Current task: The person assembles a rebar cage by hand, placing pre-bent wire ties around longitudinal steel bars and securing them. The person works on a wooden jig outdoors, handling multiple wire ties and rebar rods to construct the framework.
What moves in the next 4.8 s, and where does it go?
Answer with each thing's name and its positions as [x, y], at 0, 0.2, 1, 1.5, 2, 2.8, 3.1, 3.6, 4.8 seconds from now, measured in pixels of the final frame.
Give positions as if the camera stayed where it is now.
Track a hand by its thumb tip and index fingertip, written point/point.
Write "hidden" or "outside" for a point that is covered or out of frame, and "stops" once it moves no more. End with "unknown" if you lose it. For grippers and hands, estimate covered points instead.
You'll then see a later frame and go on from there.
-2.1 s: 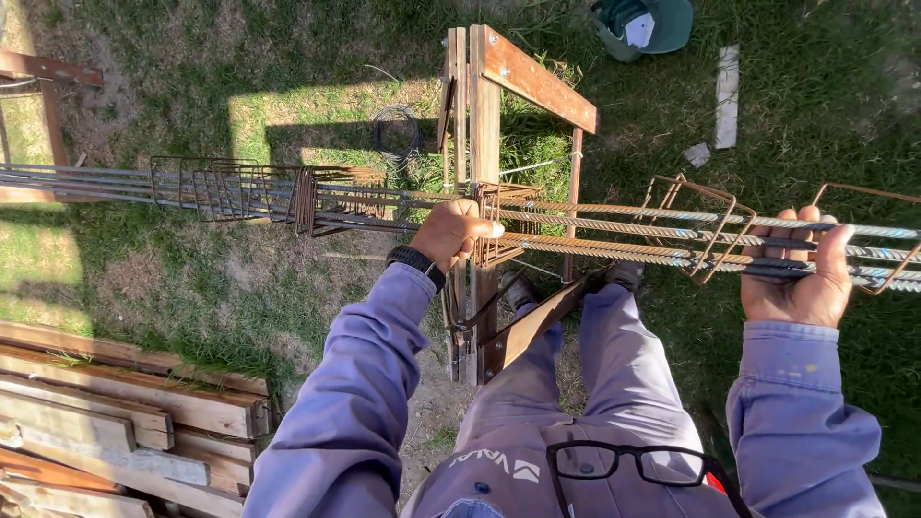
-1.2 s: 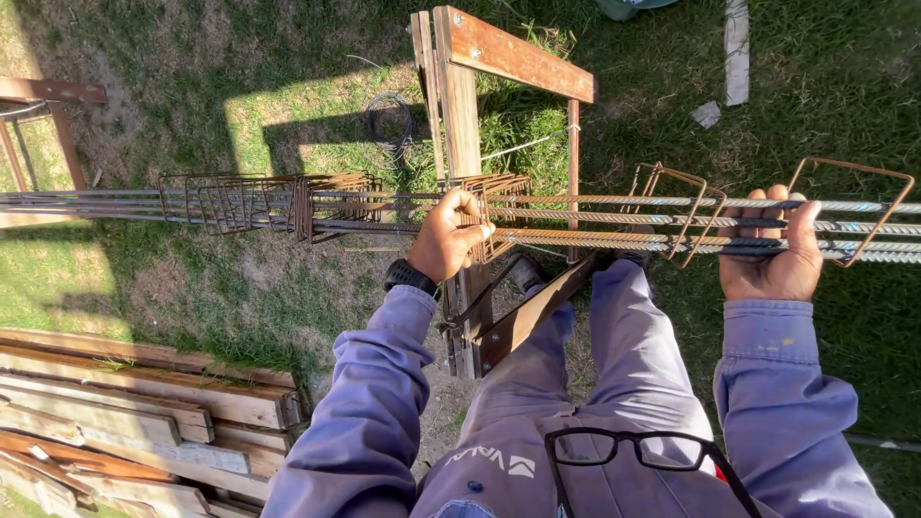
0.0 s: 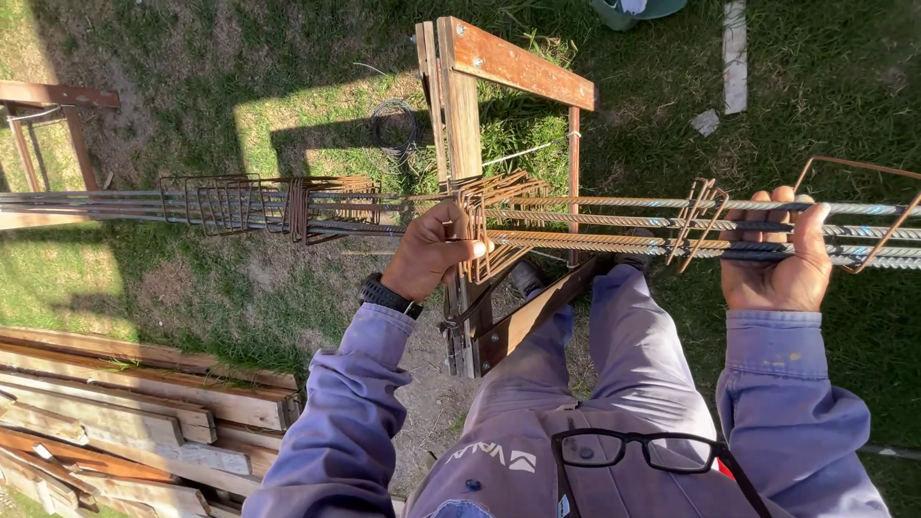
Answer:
bundle of long steel rebar rods: [432, 217] [426, 213] [415, 215] [413, 216] [421, 219] [407, 195] stops
bunch of rusty orange stirrups: [497, 223] [465, 228] [371, 233] [361, 228] [395, 216] [399, 213] stops
rusty rectangular wire stirrup: [705, 227] [705, 227] [705, 227] [705, 227] [705, 227] [705, 227] [677, 229] [663, 222] [545, 203]
left hand: [485, 246]/[457, 239] [439, 252]/[409, 244] [354, 247]/[319, 238] [348, 241]/[319, 233] [385, 231]/[370, 221] [389, 224]/[382, 216] [393, 220]/[384, 217] [392, 227]/[384, 220] [401, 397]/[399, 398]
right hand: [824, 207]/[805, 199] [830, 205]/[810, 199] [842, 215]/[802, 201] [814, 216]/[782, 203] [791, 210]/[765, 199] [718, 260]/[714, 273] [690, 241]/[701, 238] [680, 231]/[703, 230] [568, 196]/[587, 203]

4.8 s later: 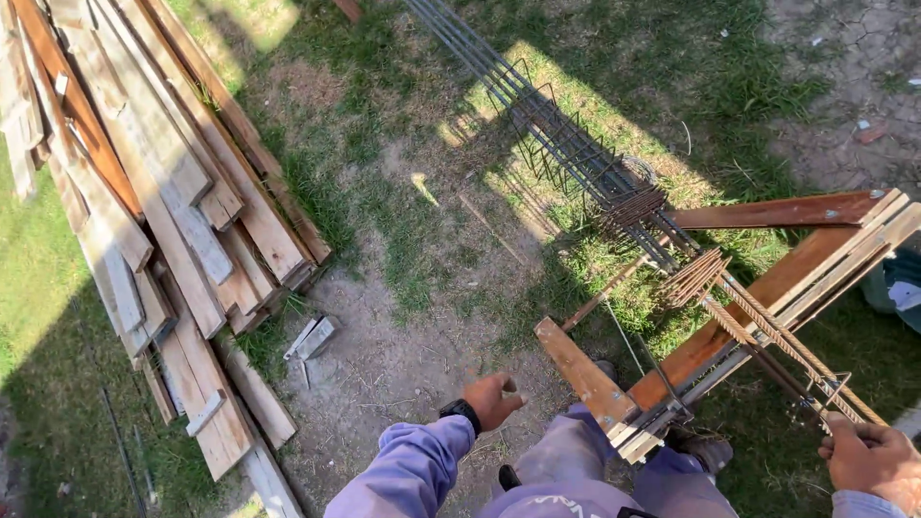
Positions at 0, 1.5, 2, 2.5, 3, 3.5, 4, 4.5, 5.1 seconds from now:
tight bunch of dark brown stirrups: [630, 210] [630, 210] [630, 210] [630, 210] [640, 203] [643, 198] [636, 207] [598, 152] [584, 139]
loose group of dark wire stirrups: [547, 132] [547, 132] [547, 132] [547, 132] [547, 132] [525, 91] [523, 78] [529, 102] [553, 123]
left hand: [526, 399]/[512, 394] [360, 434]/[362, 449] [310, 259]/[316, 269] [385, 137]/[390, 139] [488, 61]/[485, 64] [503, 72]/[503, 76] [500, 63]/[503, 68] [513, 86]/[515, 95] [537, 108]/[543, 114]
right hand: [834, 407]/[845, 427] [609, 477]/[613, 486] [577, 365]/[578, 368] [634, 255]/[634, 253] [647, 223]/[651, 228] [642, 214]/[641, 218] [639, 223]/[639, 227] [597, 170]/[602, 178] [581, 156]/[584, 162]

